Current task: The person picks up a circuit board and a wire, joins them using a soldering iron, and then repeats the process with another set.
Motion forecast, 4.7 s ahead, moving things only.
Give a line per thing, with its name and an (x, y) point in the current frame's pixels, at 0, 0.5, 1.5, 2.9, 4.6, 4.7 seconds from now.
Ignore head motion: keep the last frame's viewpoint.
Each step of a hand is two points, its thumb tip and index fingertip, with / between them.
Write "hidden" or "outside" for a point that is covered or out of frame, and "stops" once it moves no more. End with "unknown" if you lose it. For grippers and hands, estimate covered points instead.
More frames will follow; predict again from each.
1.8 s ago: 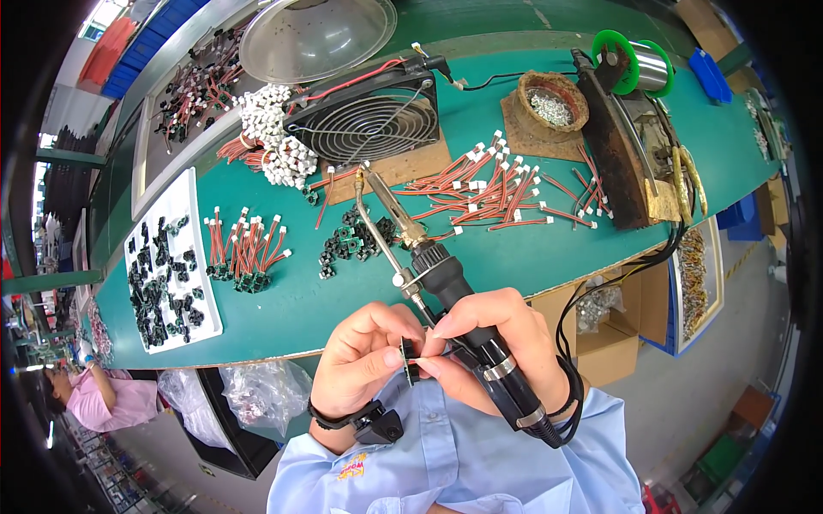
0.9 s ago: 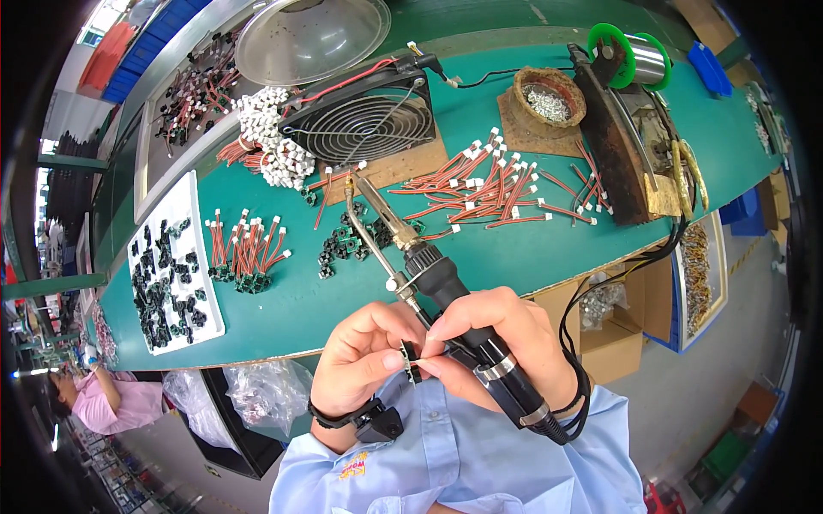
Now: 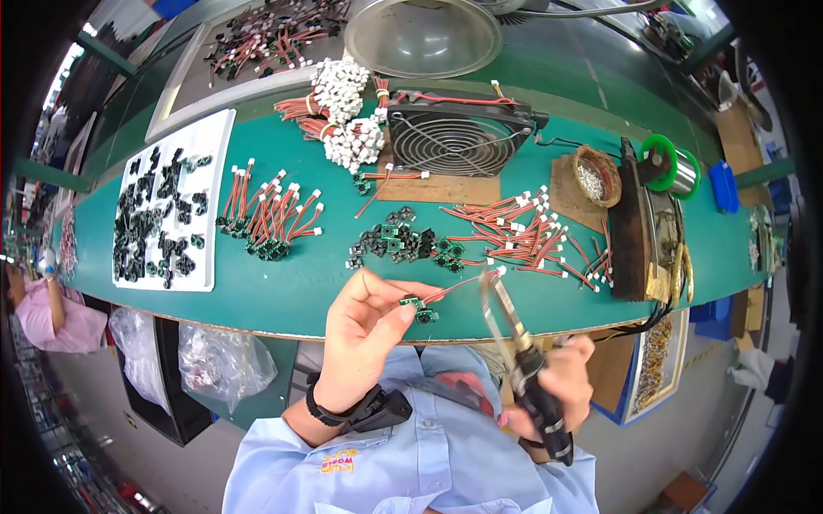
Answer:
black soldering iron with solder feeder: (530, 368) (490, 388) (489, 388) (491, 394) (500, 401) (499, 402)
right hand: (496, 412)/(541, 373) (473, 419)/(494, 395) (469, 417)/(486, 398) (470, 423)/(494, 403) (483, 447)/(502, 416) (482, 447)/(500, 417)

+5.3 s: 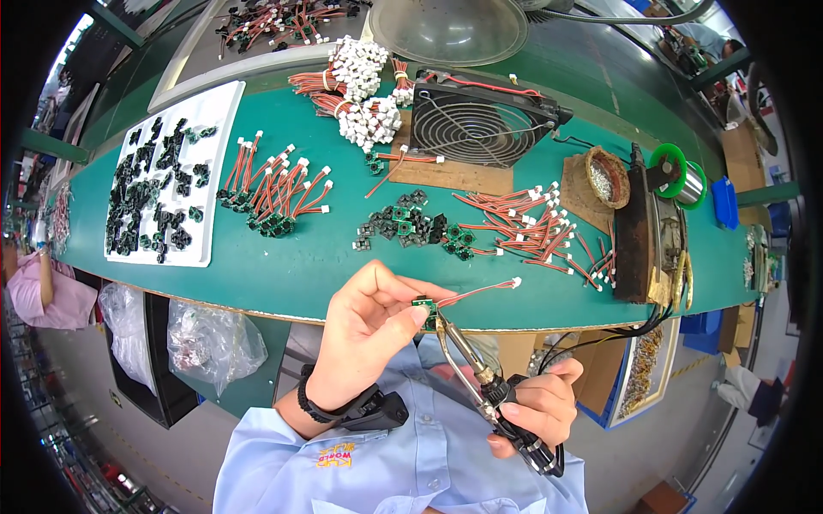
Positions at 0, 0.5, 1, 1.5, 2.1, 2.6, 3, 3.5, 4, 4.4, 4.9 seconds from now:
black soldering iron with solder feeder: (496, 394) (507, 396) (601, 283) (504, 394) (498, 394) (587, 335) (571, 271) (557, 291) (550, 322) (537, 317) (524, 314)
small green circuit board: (426, 314) (426, 312) (431, 322) (427, 312) (425, 313) (425, 315) (398, 305) (403, 305) (470, 343) (459, 356) (457, 353)
red and black wire with white connector: (477, 290) (475, 288) (485, 305) (477, 289) (476, 291) (475, 292) (440, 271) (444, 289) (498, 333) hidden hidden
red and black wire with white connector: hidden hidden hidden hidden hidden hidden hidden (537, 280) (506, 352) (488, 347) (478, 340)
left hand: (425, 309)/(406, 302) (425, 308)/(406, 302) (421, 314)/(411, 305) (421, 308)/(406, 298) (421, 309)/(406, 302) (422, 311)/(406, 300) (392, 304)/(376, 292) (397, 304)/(389, 282) (461, 339)/(469, 331) (457, 348)/(459, 342) (456, 346)/(462, 337)
right hand: (478, 435)/(495, 408) (492, 439)/(513, 405) (591, 275)/(615, 260) (490, 446)/(506, 406) (483, 442)/(500, 403) (567, 355)/(595, 335) (558, 284)/(565, 265) (545, 310)/(548, 291) (504, 355)/(540, 340) (494, 356)/(524, 335) (492, 360)/(510, 332)

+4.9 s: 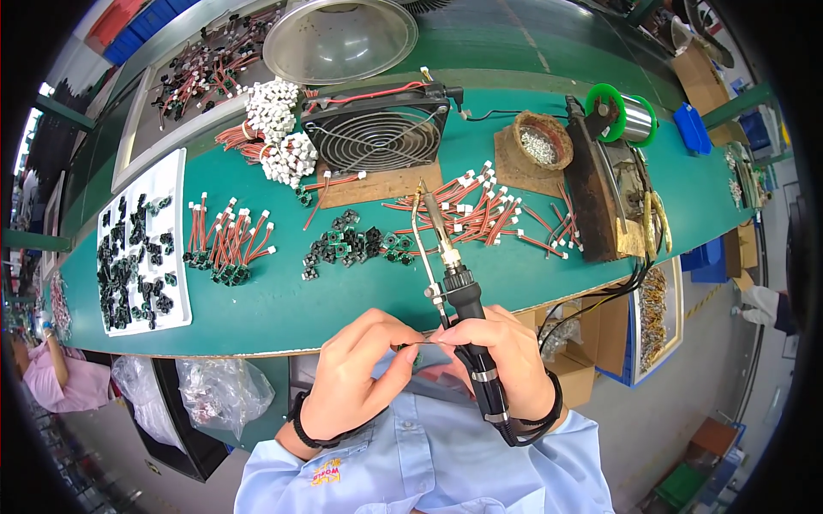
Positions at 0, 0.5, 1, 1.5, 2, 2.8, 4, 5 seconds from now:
black soldering iron with solder feeder: (468, 306) (463, 301) (509, 288) (505, 295) (463, 300) (446, 302) (445, 302) (455, 297)
small green circuit board: (411, 358) (408, 355) (405, 352) (409, 340) (397, 340) hidden (394, 340) (386, 341)
red and black wire with white connector: hidden hidden (438, 332) (446, 314) (422, 334) hidden (411, 336) (413, 328)
red and black wire with white connector: (428, 342) (430, 332) (486, 327) (476, 345) (434, 361) (424, 362) (428, 360) (430, 349)
left hand: (412, 351)/(412, 342) (410, 343)/(413, 338) (402, 350)/(402, 339) (408, 341)/(406, 316) (378, 333)/(402, 310) unknown
right hand: (451, 358)/(449, 329) (448, 339)/(446, 319) (459, 335)/(498, 311) (454, 349)/(492, 324) (421, 362)/(455, 339) (407, 361)/(432, 343) (407, 358)/(439, 340) (416, 359)/(436, 329)

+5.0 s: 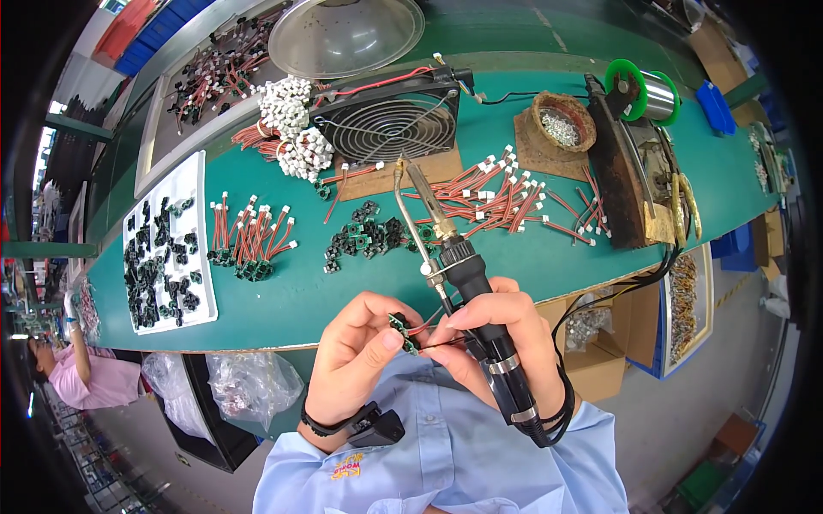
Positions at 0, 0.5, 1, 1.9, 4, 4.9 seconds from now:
black soldering iron with solder feeder: (473, 288) (478, 290) (500, 283) (489, 280) hidden (462, 301)
red and black wire with white connector: (431, 320) (435, 319) (427, 307) (436, 290) (440, 326) (438, 325)
red and black wire with white connector: (447, 342) (449, 345) (461, 327) (460, 330) hidden (438, 356)
right hand: (435, 352)/(451, 322) (437, 356)/(457, 326) (449, 335)/(476, 305) (455, 330)/(481, 297) unknown

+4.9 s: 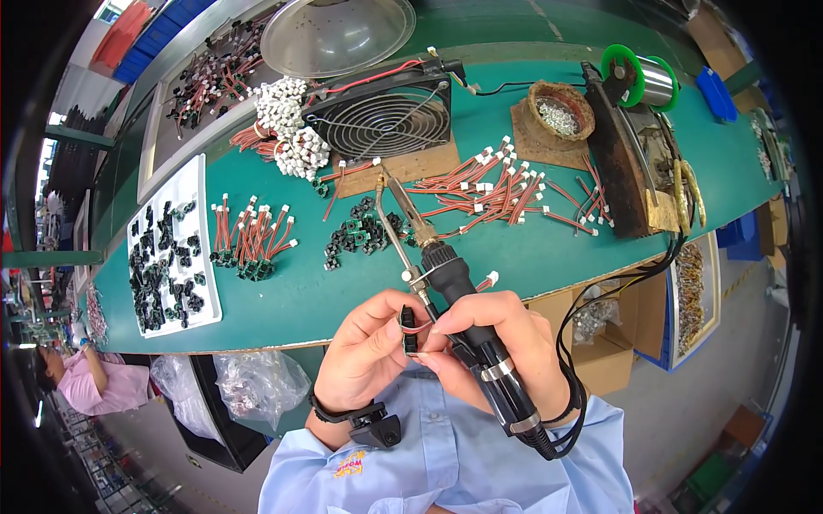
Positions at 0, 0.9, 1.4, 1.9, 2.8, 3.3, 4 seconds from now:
black soldering iron with solder feeder: (459, 296) (458, 299) (459, 298) (489, 283) (488, 364) stops
small green circuit board: (409, 330) (411, 333) (410, 338) (409, 338) (353, 293) stops
red and black wire with white connector: (437, 320) (433, 326) (433, 329) (442, 310) (361, 260) stops
red and black wire with white connector: (436, 352) (437, 354) (437, 353) (449, 346) (425, 257) stops
left hand: (388, 323)/(419, 311) (388, 327)/(417, 312) (388, 334)/(417, 321) (396, 336)/(412, 322) (366, 295)/(358, 289) (375, 299)/(365, 293) (377, 300)/(364, 297)
right hand: (426, 356)/(450, 318) (426, 362)/(450, 316) (425, 362)/(452, 315) (445, 349)/(458, 305) (478, 406)/(484, 378) stops

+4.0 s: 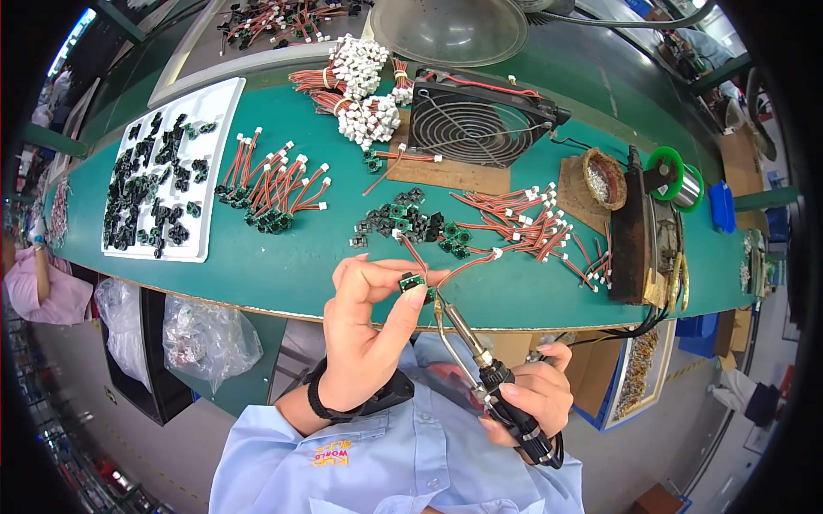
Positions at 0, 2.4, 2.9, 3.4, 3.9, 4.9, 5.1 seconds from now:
black soldering iron with solder feeder: (498, 378) (552, 259) (522, 300) (507, 274) (508, 313) (547, 310) (541, 315)
small green circuit board: (415, 285) (298, 229) (298, 229) (298, 229) hidden hidden hidden
red and black wire with white connector: (465, 266) (369, 232) stops
red and black wire with white connector: hidden hidden (496, 274) (483, 279) (466, 333) (503, 337) (502, 329)
left hand: (416, 293)/(404, 286) (120, 447)/(90, 406) unknown
right hand: (477, 411)/(497, 388) (530, 269)/(548, 252) (493, 305)/(516, 295) (495, 293)/(500, 273) (470, 352)/(492, 327) (505, 337)/(535, 323) (507, 333)/(535, 320)

